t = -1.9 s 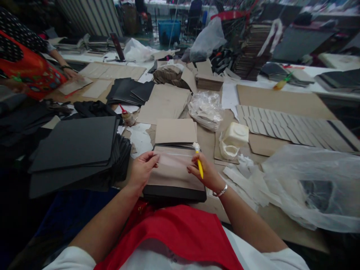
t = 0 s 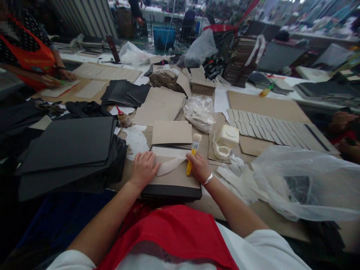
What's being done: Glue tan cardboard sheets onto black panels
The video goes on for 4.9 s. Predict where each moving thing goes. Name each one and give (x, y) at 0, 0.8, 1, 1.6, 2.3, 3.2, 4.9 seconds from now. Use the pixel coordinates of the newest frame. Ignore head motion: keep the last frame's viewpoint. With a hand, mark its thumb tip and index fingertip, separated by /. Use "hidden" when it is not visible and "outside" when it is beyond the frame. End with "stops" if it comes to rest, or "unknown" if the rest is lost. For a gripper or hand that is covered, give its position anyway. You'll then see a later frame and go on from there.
yellow-handled glue brush: (193, 154) (214, 155) (220, 155) (185, 155) (109, 143) (213, 174) hidden
black panels: (70, 143) (70, 143) (70, 143) (66, 142) (58, 141) (178, 174) (176, 171)
left hand: (159, 163)/(156, 155) (162, 171)/(159, 162) (91, 163)/(82, 145) (85, 166)/(82, 156) (67, 162)/(71, 161) (172, 195)/(171, 171) (171, 199)/(176, 179)

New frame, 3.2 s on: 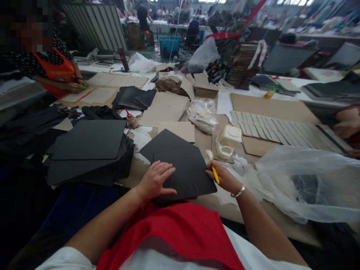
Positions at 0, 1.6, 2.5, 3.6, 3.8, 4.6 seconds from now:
yellow-handled glue brush: (214, 168) hidden (195, 115) (198, 130) (209, 133) (211, 165)
black panels: (181, 168) (179, 166) (175, 184) stops
tan cardboard sheet: (179, 130) (179, 130) (179, 130) (153, 96) (171, 118) (177, 163)
left hand: (175, 187)/(174, 165) (174, 190)/(179, 173) (186, 141)/(185, 136) (152, 108)/(148, 104) (166, 132)/(161, 127) (155, 156)/(155, 157)

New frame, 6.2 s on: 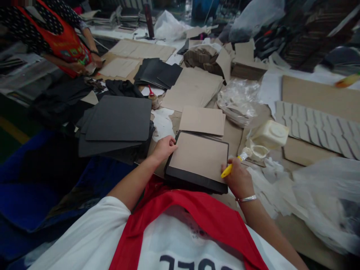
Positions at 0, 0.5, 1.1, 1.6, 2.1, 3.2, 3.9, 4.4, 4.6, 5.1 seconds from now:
yellow-handled glue brush: (235, 164) (224, 136) (285, 173) (241, 167) (256, 164) (254, 152) (238, 147) (236, 144) stops
translucent white tape strip: hidden hidden hidden hidden (289, 198) (233, 185) (212, 140) (213, 138) (215, 138) (211, 140)
left hand: (175, 146)/(175, 143) (184, 155)/(185, 150) (186, 159)/(185, 150) (187, 158)/(185, 151) (231, 167)/(232, 151) (199, 158)/(196, 161) (187, 139)/(181, 144) stops
right hand: (223, 166)/(227, 163) (224, 127)/(215, 135) (275, 167)/(268, 162) (240, 169)/(239, 166) (239, 170)/(242, 163) (243, 154)/(236, 148) (226, 148)/(228, 145) (226, 147)/(229, 142) stops

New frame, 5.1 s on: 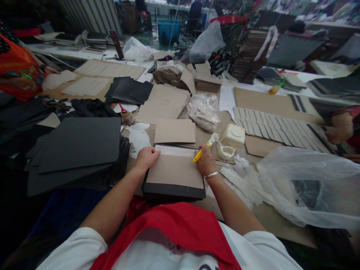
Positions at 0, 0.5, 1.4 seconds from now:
yellow-handled glue brush: (205, 149) (182, 155) (166, 160)
left hand: (159, 151)/(155, 157) (172, 167)/(167, 153) (108, 158)/(109, 156)
right hand: (197, 152)/(198, 148) (182, 163)/(176, 159) (154, 169)/(155, 162)

